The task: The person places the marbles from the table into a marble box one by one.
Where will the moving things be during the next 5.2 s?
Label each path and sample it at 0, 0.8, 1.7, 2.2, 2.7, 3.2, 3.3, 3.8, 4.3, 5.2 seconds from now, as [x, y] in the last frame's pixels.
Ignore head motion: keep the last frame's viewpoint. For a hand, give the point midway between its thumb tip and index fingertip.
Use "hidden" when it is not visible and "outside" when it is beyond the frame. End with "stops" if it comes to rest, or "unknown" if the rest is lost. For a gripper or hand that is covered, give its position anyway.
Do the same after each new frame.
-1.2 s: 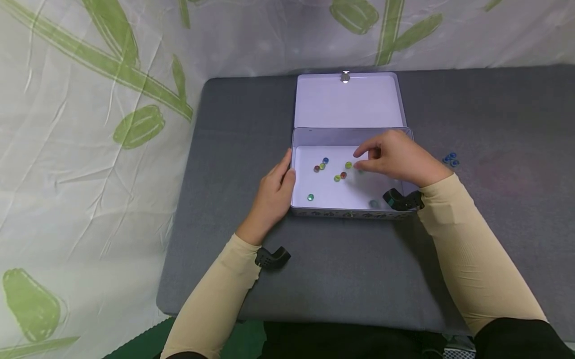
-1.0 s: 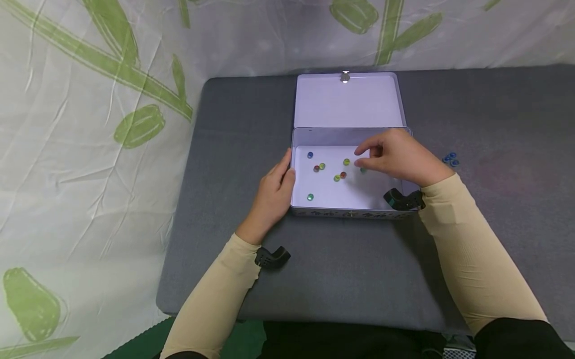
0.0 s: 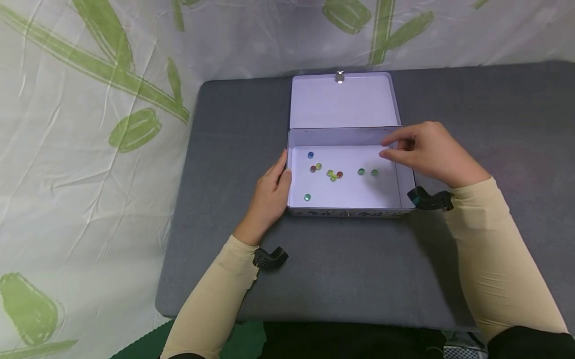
blue glass marble: [449, 160] [449, 160] [449, 160] [449, 160] [449, 160] [450, 158] [452, 158] [454, 159] [455, 156] [427, 145]
right hand: [377, 153] [404, 153] [423, 158] [433, 163] [437, 164] [444, 162] [446, 160] [447, 162] [448, 160] [419, 149]

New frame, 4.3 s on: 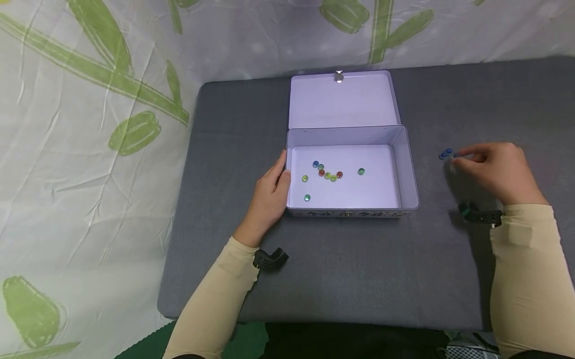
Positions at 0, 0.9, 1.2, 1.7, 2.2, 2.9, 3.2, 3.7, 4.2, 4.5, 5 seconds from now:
blue glass marble: [456, 156] [427, 144] [411, 139] [377, 139] [349, 142] [339, 152] [338, 153] [337, 158] [336, 168] [334, 172] [334, 172]
right hand: [448, 159] [419, 148] [404, 146] [370, 145] [344, 148] [335, 157] [335, 158] [335, 163] [334, 171] [335, 172] [334, 165]

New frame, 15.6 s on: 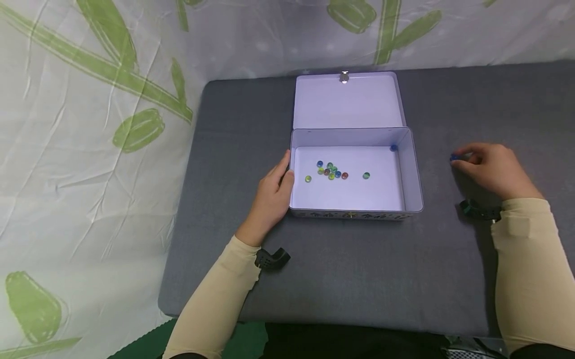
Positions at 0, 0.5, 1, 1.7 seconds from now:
blue glass marble: [455, 157] [441, 154] [422, 139] [375, 130]
right hand: [445, 158] [432, 155] [413, 143] [370, 134]

